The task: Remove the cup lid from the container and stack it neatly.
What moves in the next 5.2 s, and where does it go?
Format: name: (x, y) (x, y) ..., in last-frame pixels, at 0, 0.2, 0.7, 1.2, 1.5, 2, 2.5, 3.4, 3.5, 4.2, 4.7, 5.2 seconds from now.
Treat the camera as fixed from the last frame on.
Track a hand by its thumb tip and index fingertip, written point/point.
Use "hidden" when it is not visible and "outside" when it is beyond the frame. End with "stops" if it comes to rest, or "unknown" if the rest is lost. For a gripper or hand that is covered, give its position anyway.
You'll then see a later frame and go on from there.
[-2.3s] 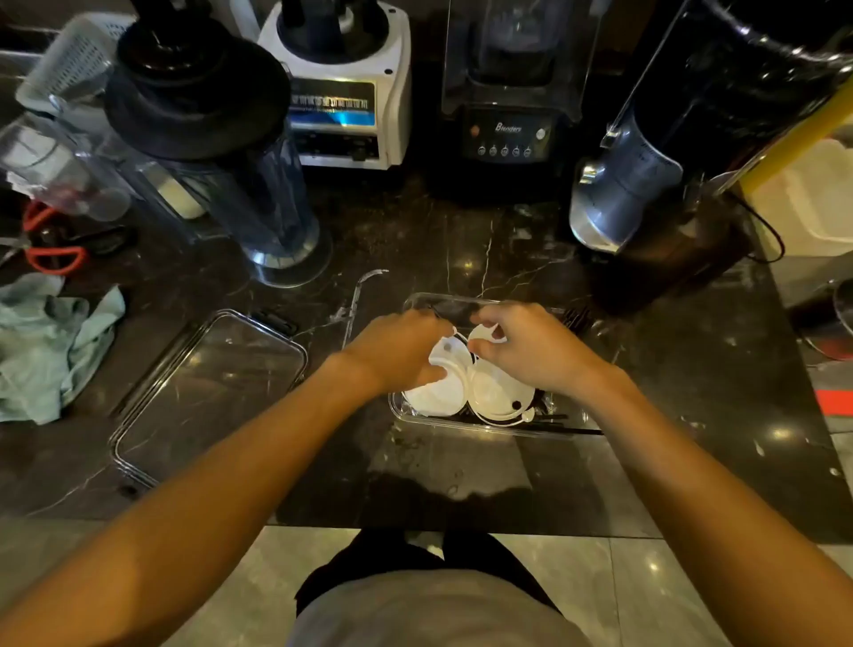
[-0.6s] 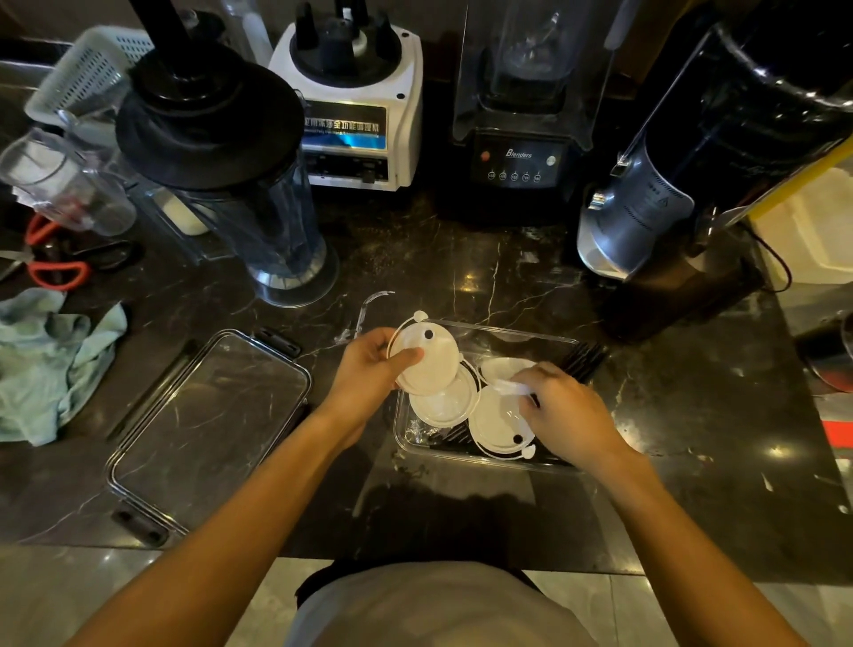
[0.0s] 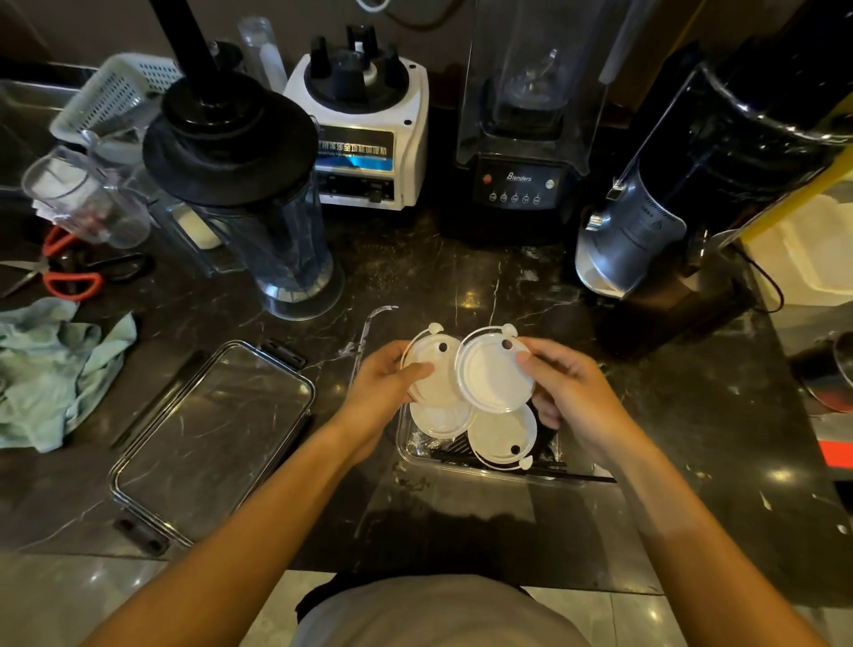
white plastic cup lid: (433, 368) (435, 367) (413, 387) hidden hidden hidden hidden hidden hidden hidden hidden hidden
white plastic cup lid: (494, 371) (469, 385) (424, 394) (383, 406) (368, 407) (287, 402) (267, 408) (314, 391) stops
white plastic cup lid: (503, 434) (503, 434) (503, 434) (503, 434) (503, 434) (503, 434) (503, 434) (503, 434) (503, 434) (501, 429) (516, 392) (529, 373)
white plastic cup lid: (440, 412) (440, 412) (440, 412) (440, 412) (440, 412) (440, 412) (440, 412) (440, 412) (440, 412) (440, 412) (454, 392) (454, 385)
left hand: (425, 369)/(431, 355) (418, 371)/(429, 361) (385, 370)/(414, 366) (366, 374)/(388, 373) (347, 381)/(372, 376) (259, 388)/(276, 393) (242, 400)/(256, 408) (299, 381)/(281, 371) (309, 367)/(289, 353) (476, 433)/(492, 391) (456, 436)/(471, 371) (459, 412)/(475, 381)
right hand: (517, 358)/(500, 344) (489, 366)/(480, 358) (439, 366)/(433, 361) (400, 373)/(400, 375) (385, 377)/(388, 379) (301, 378)/(301, 370) (280, 383)/(281, 384) (325, 356)/(328, 347) (347, 340)/(348, 330) (522, 427)/(520, 405) (542, 381)/(536, 360) (546, 378)/(529, 344)

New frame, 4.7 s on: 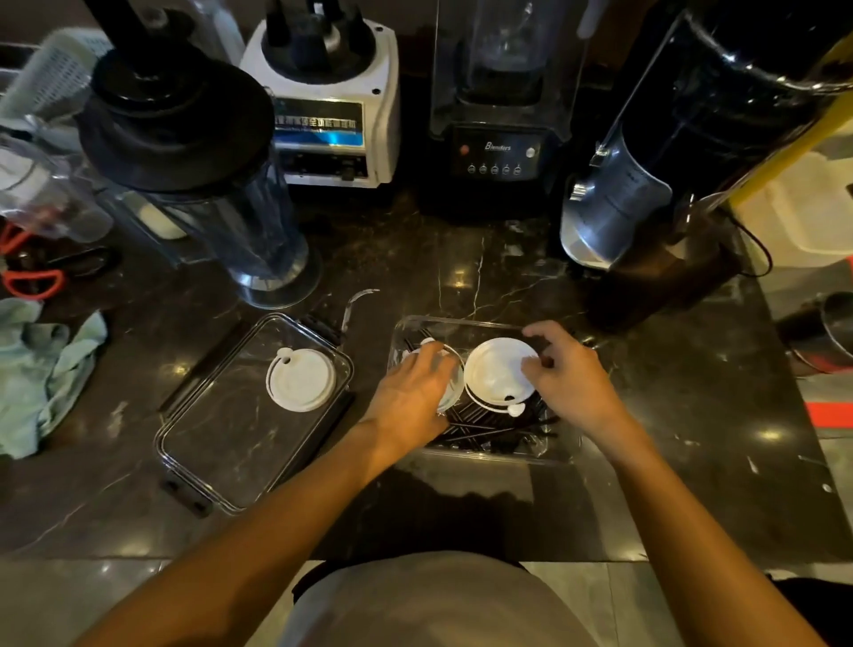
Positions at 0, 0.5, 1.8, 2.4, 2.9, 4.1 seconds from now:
white plastic cup lid: (501, 372) (513, 352) (461, 346) (456, 374) (445, 390) (444, 399)
white plastic cup lid: (439, 375) (437, 368) (434, 317) (444, 355) (428, 373) hidden
left hand: (442, 419)/(455, 353) (444, 395)/(459, 362) (430, 331)/(425, 333) (436, 343)/(455, 340) (428, 364)/(445, 355) (425, 358)/(452, 368)
right hand: (527, 359)/(521, 338) (531, 356)/(512, 322) (488, 357)/(465, 368) (480, 375)/(476, 366) (477, 373)/(468, 374) (474, 377)/(472, 369)

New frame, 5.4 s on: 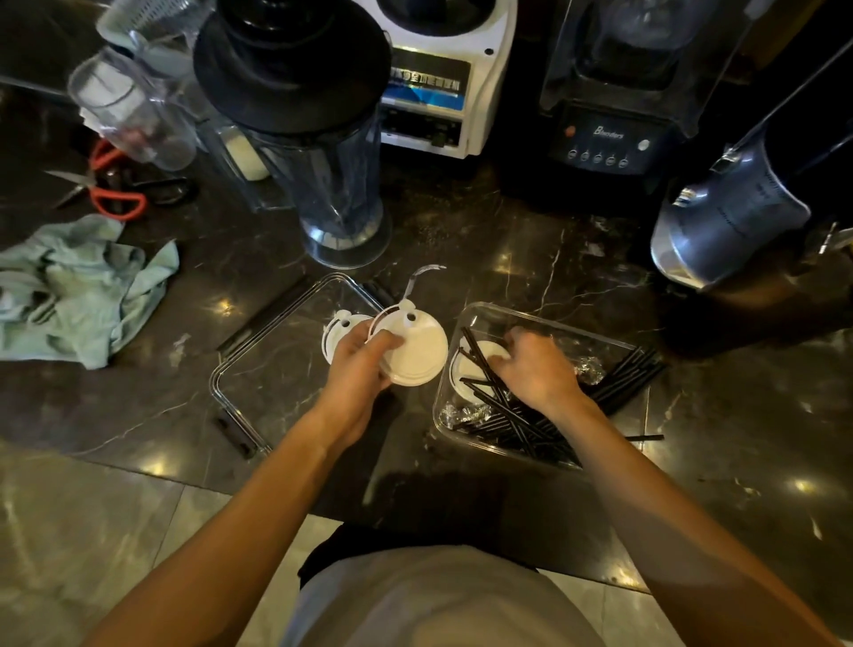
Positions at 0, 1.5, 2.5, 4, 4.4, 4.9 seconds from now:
white plastic cup lid: (409, 345) (496, 348) hidden hidden hidden hidden
white plastic cup lid: (478, 371) (531, 364) (466, 374) (376, 343) (355, 325) (353, 345)
left hand: (399, 343)/(402, 327) (481, 333)/(498, 330) (425, 334)/(458, 341) (351, 330)/(367, 322) (334, 317)/(329, 325) (335, 335)/(330, 341)
right hand: (492, 354)/(501, 350) (559, 345)/(546, 341) (489, 354)/(482, 351) (401, 320)/(397, 315) (371, 296)/(367, 296) (371, 318)/(372, 321)

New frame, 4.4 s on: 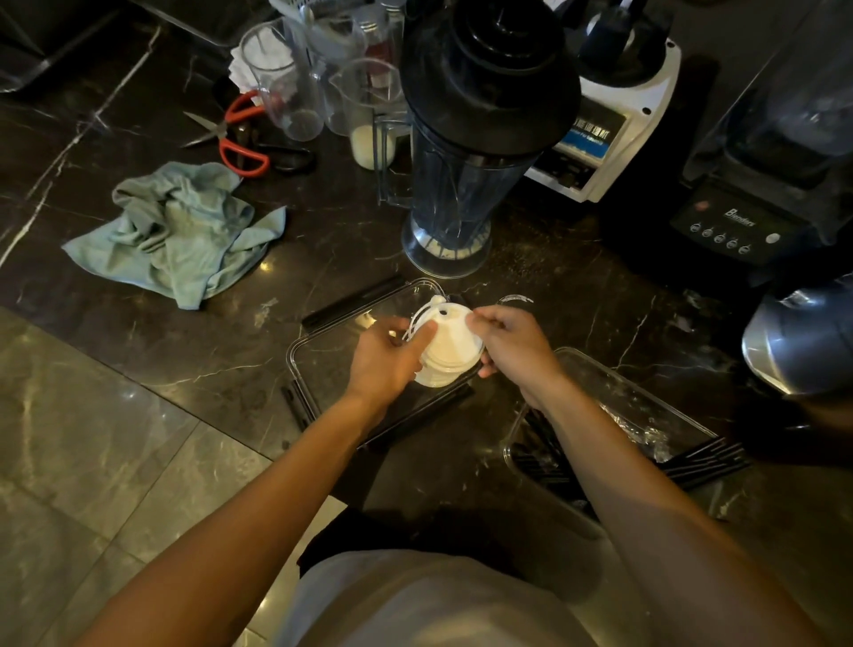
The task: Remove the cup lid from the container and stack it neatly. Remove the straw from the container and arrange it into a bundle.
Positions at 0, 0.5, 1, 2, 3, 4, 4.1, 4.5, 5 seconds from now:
white plastic cup lid: (448, 337) (434, 355) (437, 356) (442, 349) stops
bundle of black straws: (633, 472) (633, 472) (633, 472) (633, 472) (628, 468) (633, 460) (633, 461) (632, 461) (638, 455)
left hand: (430, 325)/(418, 329) (421, 341)/(410, 344) (428, 339)/(409, 337) (608, 451)/(613, 411) (581, 476)/(580, 449) (591, 483)/(590, 460) (593, 482)/(595, 456) (596, 482)/(603, 453) (609, 477)/(616, 440)
right hand: (471, 314)/(465, 312) (458, 333)/(455, 335) (461, 337)/(462, 335) (653, 443)/(649, 450) (613, 440)/(628, 453) (635, 443)/(636, 438) (635, 443)/(633, 437) (637, 444)/(633, 435) (655, 426)/(629, 420)

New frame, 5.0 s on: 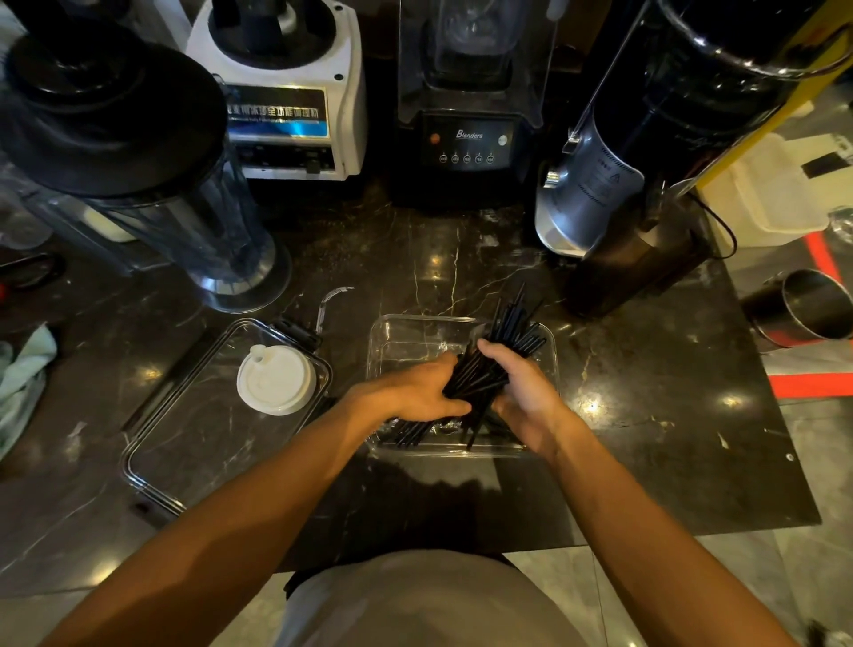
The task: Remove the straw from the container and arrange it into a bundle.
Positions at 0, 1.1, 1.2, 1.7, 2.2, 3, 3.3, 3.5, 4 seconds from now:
bundle of black straws: (478, 376) (488, 376) (489, 377) (501, 375) (499, 371) (458, 376) (451, 375) (446, 372) (442, 359)
left hand: (468, 407)/(468, 371) (468, 382)/(474, 368) (468, 384)/(474, 367) (467, 393)/(468, 377) (461, 350)/(456, 342) (463, 328)/(461, 328) (486, 363)/(461, 335) (461, 345)/(450, 334) (457, 321)/(446, 316)
right hand: (479, 345)/(464, 350) (485, 354)/(481, 347) (485, 353)/(482, 348) (500, 343)/(499, 338) (478, 351)/(476, 349) (444, 385)/(441, 370) (431, 398)/(427, 363) (430, 409)/(427, 372) (435, 399)/(437, 383)

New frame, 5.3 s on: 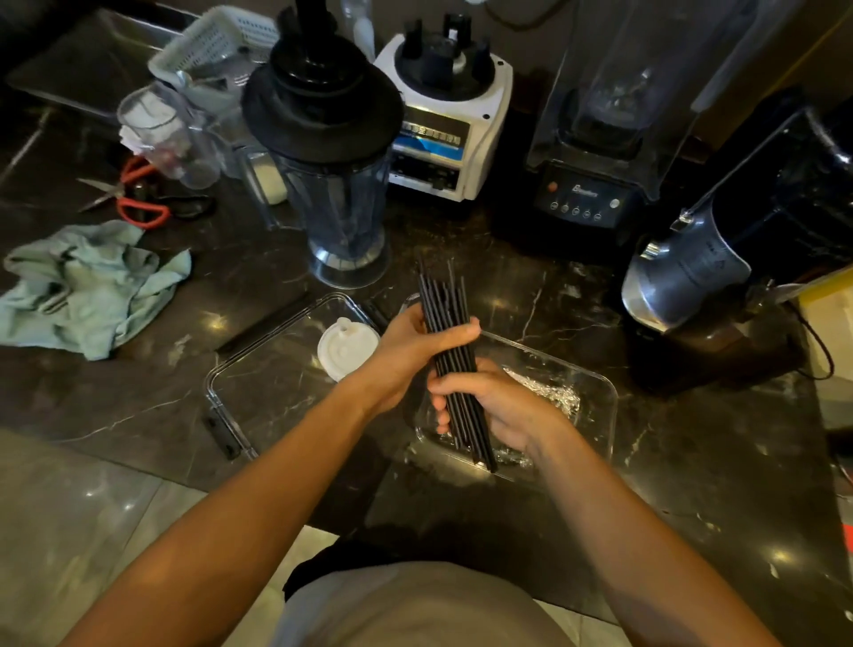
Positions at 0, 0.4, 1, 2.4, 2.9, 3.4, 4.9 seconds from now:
bundle of black straws: (454, 370) (351, 368) (267, 352) (271, 404) (257, 375) (273, 364) (294, 379)
left hand: (470, 334)/(464, 317) (349, 323)/(350, 324) (261, 309)/(258, 310) (290, 383)/(290, 378) (276, 354)/(288, 354) (300, 358)/(298, 362) (281, 382)/(257, 374)
right hand: (424, 390)/(423, 388) (339, 394)/(338, 396) (339, 329)/(303, 357) (230, 315)/(241, 333) (267, 434)/(292, 401) (286, 420)/(302, 410) (314, 401)/(350, 398)

